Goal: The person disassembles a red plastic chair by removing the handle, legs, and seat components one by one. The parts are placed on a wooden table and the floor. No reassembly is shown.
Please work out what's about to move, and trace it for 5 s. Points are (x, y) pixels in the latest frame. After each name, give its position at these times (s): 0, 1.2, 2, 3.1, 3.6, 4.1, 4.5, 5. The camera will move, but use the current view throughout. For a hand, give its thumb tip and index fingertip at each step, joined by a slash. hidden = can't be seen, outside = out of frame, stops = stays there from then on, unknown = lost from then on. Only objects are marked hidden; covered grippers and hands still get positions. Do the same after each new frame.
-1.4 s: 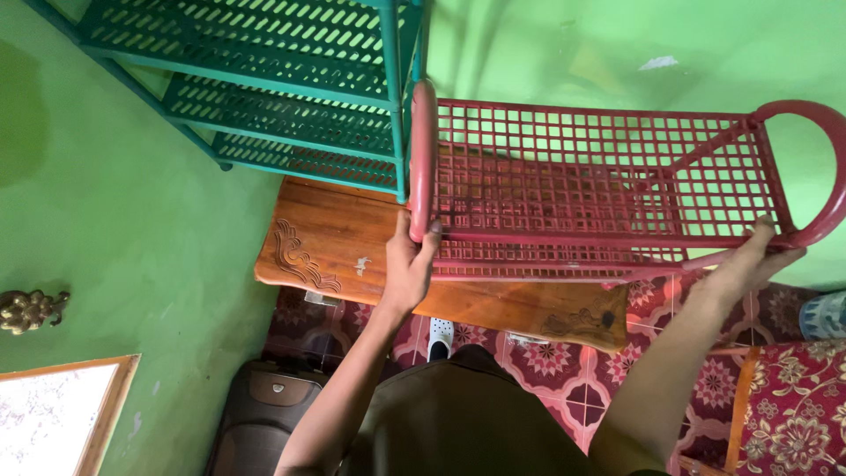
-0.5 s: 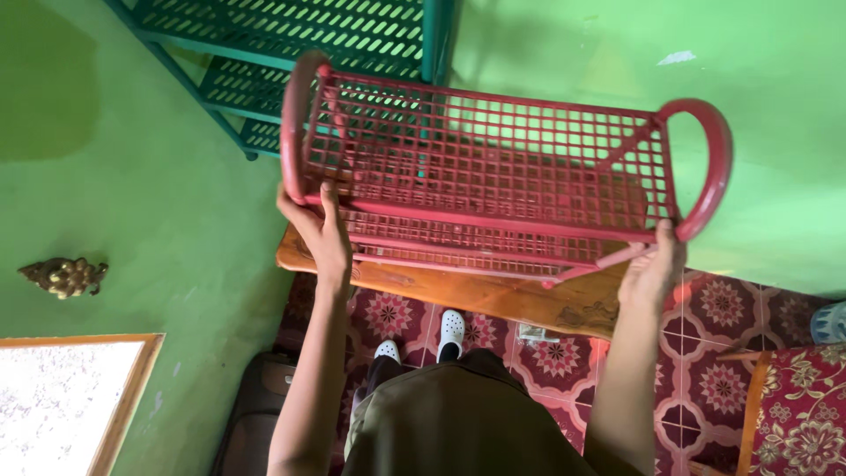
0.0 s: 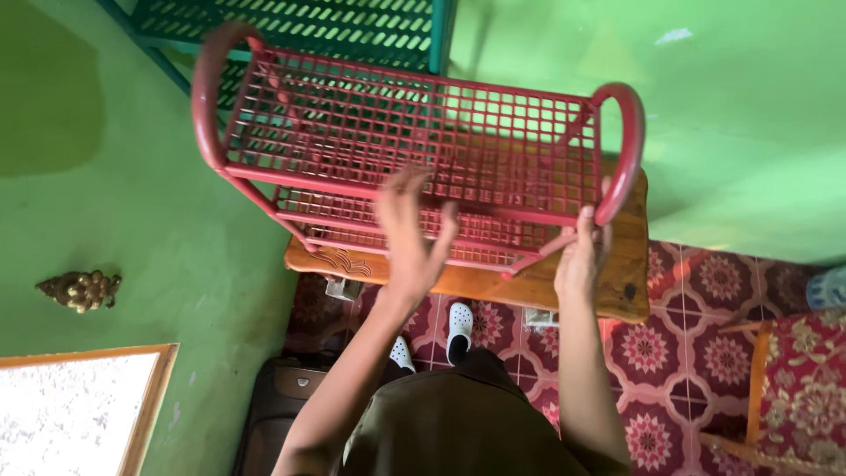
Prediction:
red curved plastic handle: (633, 132) (653, 115) (634, 112) (748, 108) (685, 161) (634, 162) (628, 152) (629, 148)
red curved plastic handle: (208, 79) (188, 79) stops
red plastic grid shelf panel: (416, 132) (432, 154) stops
left hand: (453, 202)/(424, 167) (639, 174)/(626, 168) (597, 109)/(596, 79) (711, 136)/(716, 96) (638, 184)/(624, 173) (591, 192)/(577, 171) stops
right hand: (588, 208)/(608, 184) (597, 225)/(639, 183) (619, 140)/(624, 122) (757, 159)/(743, 162) (702, 221)/(701, 203) (651, 204)/(652, 188) (646, 187)/(654, 173) (653, 183)/(665, 181)

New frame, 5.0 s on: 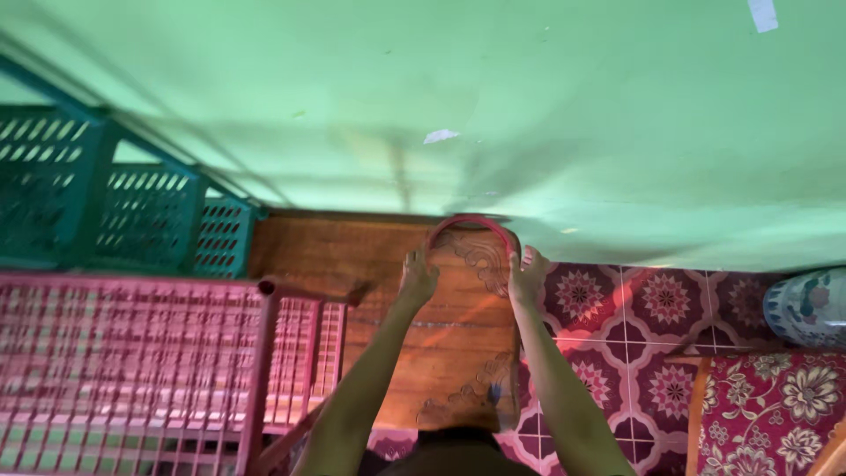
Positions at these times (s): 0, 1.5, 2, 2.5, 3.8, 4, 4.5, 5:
red curved plastic handle: (472, 218) (453, 207) stops
left hand: (439, 262)/(423, 237) outside outside outside outside outside outside outside
right hand: (512, 250)/(527, 245) outside outside outside outside outside outside outside

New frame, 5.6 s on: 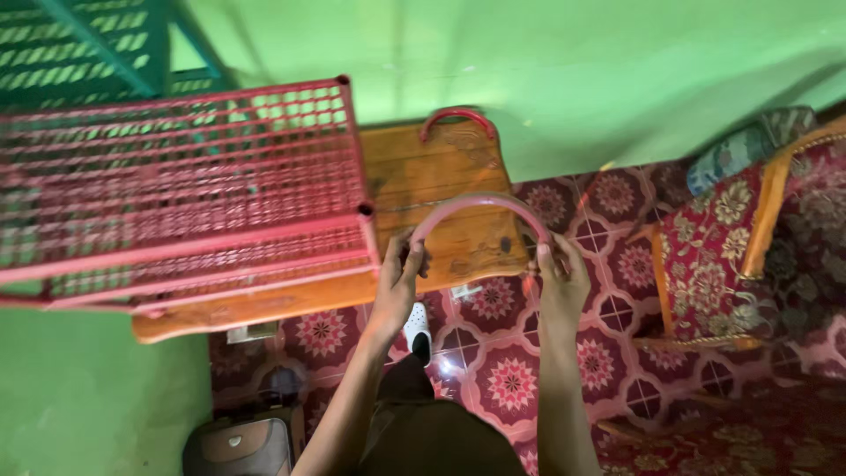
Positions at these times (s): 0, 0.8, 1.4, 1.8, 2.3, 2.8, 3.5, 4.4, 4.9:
red curved plastic handle: (482, 200) (463, 108) (447, 109) stops
red plastic grid shelf panel: (165, 178) (165, 178) (165, 178) (165, 178) (165, 178) (165, 178) (165, 178) (145, 175) (146, 168)
left hand: (415, 246)/(422, 233) (436, 149)/(420, 139) (434, 135)/(408, 127) (428, 148)/(430, 152) (454, 177)/(455, 197) (414, 243)/(412, 243) (350, 210)/(374, 197) (364, 200)/(388, 210) (355, 204)/(386, 207)
right hand: (544, 250)/(549, 235) (509, 136)/(511, 129) (482, 132)/(487, 124) (491, 131)/(493, 138) (489, 157)/(499, 173) (469, 188)/(476, 202) (398, 200)/(387, 180) (369, 204)/(358, 185) (373, 196)/(365, 174)

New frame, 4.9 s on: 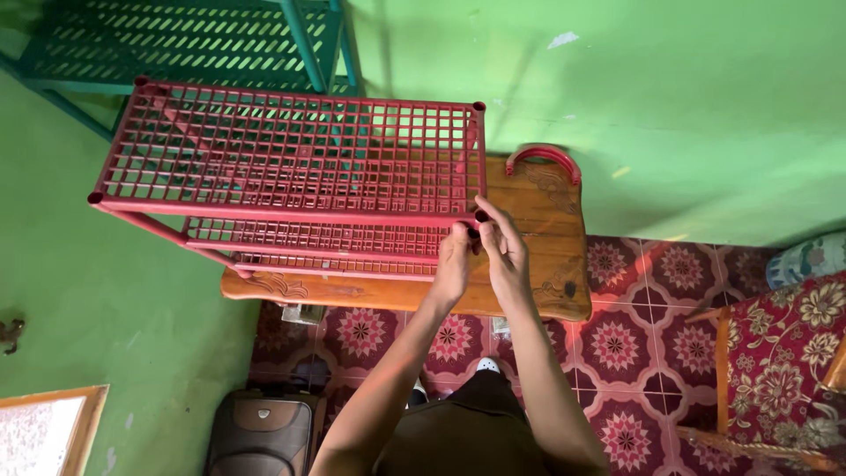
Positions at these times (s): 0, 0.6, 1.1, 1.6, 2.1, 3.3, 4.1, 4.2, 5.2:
red plastic grid shelf panel: (293, 152) (305, 157) (296, 162) (286, 170) (289, 174) (305, 160) (305, 160) (305, 160) (327, 136)
left hand: (457, 226)/(483, 237) (446, 253)/(446, 259) (501, 135)/(481, 83) (486, 134)/(461, 108) (493, 125)/(463, 112) (431, 137)/(415, 152) (183, 278)/(191, 274) (109, 272)/(117, 255) (89, 200)/(134, 202)
right hand: (486, 226)/(481, 202) (514, 205)/(504, 183) (513, 131)/(499, 110) (479, 113)/(450, 124) (474, 118)/(454, 134) (501, 151)/(503, 169) (272, 268)/(284, 274) (209, 268)/(218, 265) (187, 196)/(105, 178)

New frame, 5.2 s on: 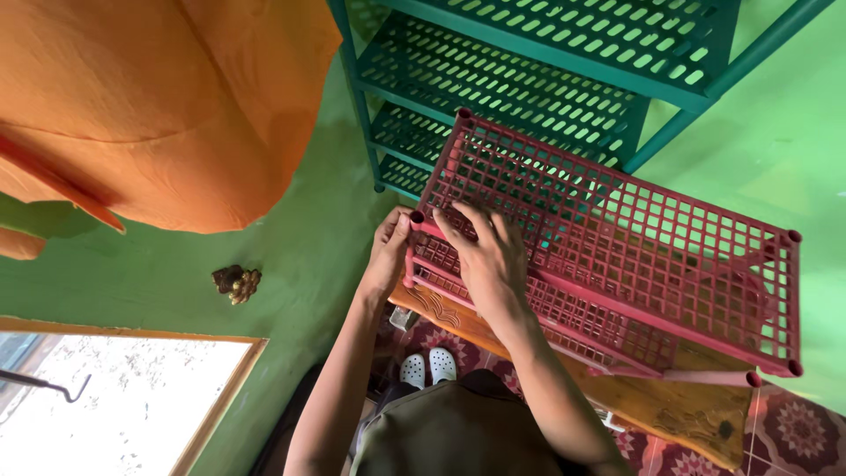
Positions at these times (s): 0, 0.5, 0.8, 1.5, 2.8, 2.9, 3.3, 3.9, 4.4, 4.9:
red plastic grid shelf panel: (615, 241) (604, 241) (602, 240) (606, 228) outside outside outside (751, 410) (768, 393) (761, 389)
left hand: (401, 217)/(418, 224) (404, 221)/(419, 224) (404, 184)/(428, 193) (456, 161)/(457, 156) (538, 461)/(539, 423) outside/(560, 440) (654, 474)/(661, 449) (660, 420)/(670, 396) (698, 407)/(704, 384) (699, 396)/(708, 372)
right hand: (472, 243)/(436, 213) (467, 251)/(436, 225) (475, 253)/(439, 224) (478, 258)/(433, 224) outside outside outside outside (795, 464)/(812, 443) (795, 435)/(809, 409)

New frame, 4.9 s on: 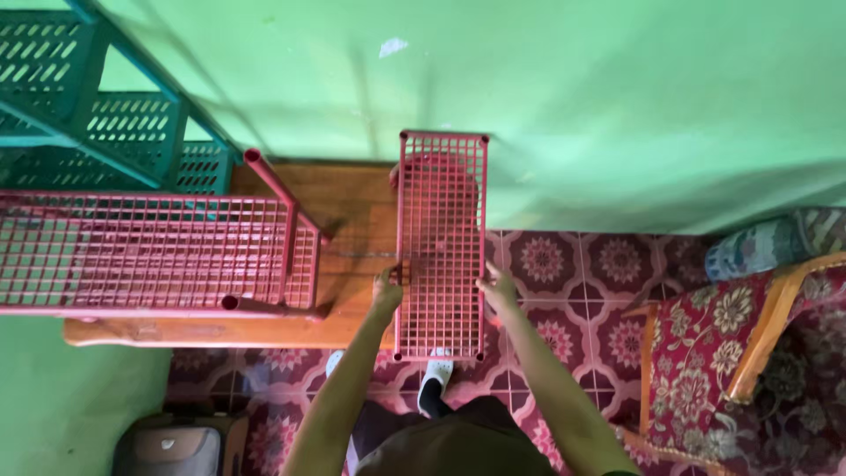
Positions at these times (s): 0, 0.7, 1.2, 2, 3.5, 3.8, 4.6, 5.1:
red straight plastic tube: (258, 307) (258, 307) (258, 307) (258, 307) (268, 274) (305, 291) (371, 252) (369, 256)
left hand: (398, 279)/(400, 254) (409, 276)/(399, 267) (402, 277)/(385, 260) (327, 323)/(315, 336) (282, 318)/(272, 286) (286, 323)/(286, 314) (360, 283)/(358, 279) (369, 270)/(366, 270)
right hand: (472, 273)/(480, 246) (466, 279)/(470, 254) (465, 276)/(479, 253) (369, 283)/(376, 290) (246, 249)/(265, 279) (294, 264)/(301, 287) (378, 238)/(395, 211) (373, 255)/(377, 228)

